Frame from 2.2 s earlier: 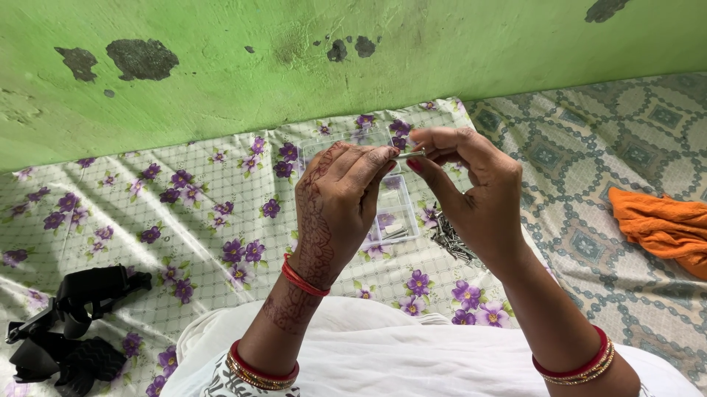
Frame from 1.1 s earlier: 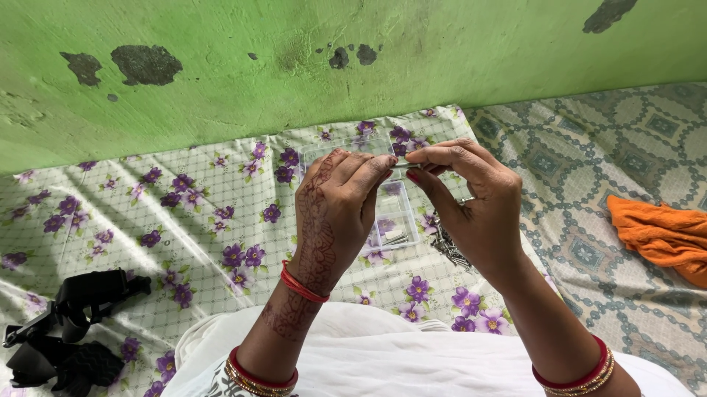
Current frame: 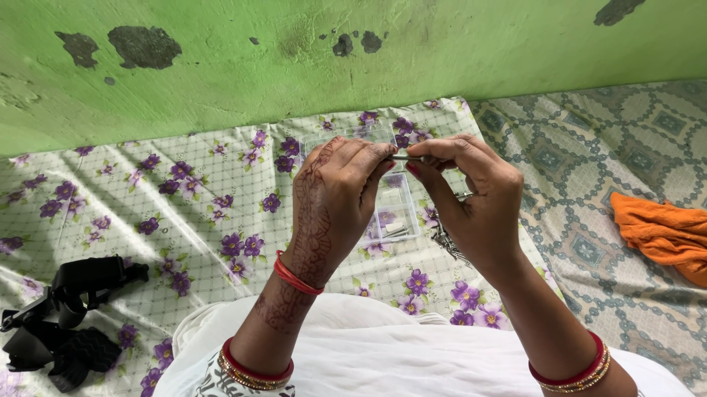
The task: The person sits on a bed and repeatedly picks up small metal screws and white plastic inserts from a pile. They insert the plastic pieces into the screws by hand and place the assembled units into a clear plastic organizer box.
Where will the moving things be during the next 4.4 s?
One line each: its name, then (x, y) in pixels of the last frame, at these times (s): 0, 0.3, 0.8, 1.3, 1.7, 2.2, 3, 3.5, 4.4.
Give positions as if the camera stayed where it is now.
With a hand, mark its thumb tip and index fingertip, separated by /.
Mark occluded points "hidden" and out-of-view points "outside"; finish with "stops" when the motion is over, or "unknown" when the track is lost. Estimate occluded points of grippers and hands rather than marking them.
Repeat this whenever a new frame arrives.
long metal screw: (404, 158) (402, 157) (406, 156) (406, 154) (406, 154) (406, 156) (403, 159) (408, 154) (379, 134)
left hand: (389, 163)/(387, 149) (389, 164)/(387, 153) (391, 163)/(389, 151) (390, 161)/(388, 148) (390, 163)/(391, 149) (392, 163)/(390, 151) (390, 163)/(389, 152) (393, 162)/(389, 149) (363, 143)/(358, 134)

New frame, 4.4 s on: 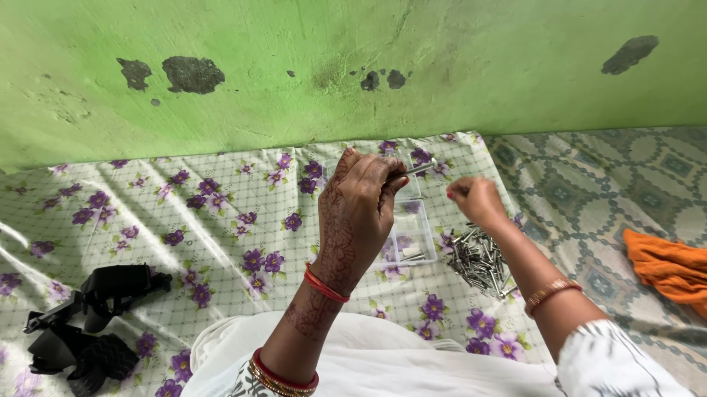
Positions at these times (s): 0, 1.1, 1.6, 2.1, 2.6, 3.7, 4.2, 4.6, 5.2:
long metal screw: (419, 169) (426, 176) (422, 174) (418, 173) (423, 178) (440, 200) stops
left hand: (403, 176)/(399, 168) (409, 181)/(405, 177) (406, 179)/(402, 175) (402, 180)/(400, 173) (406, 183)/(404, 178) (432, 204)/(429, 192) (421, 203)/(428, 190) stops
right hand: (447, 192)/(447, 187) (476, 219)/(473, 208) (444, 223)/(424, 207) (446, 239)/(445, 238) (426, 250)/(436, 246) (452, 207)/(447, 195) (456, 201)/(450, 188) stops

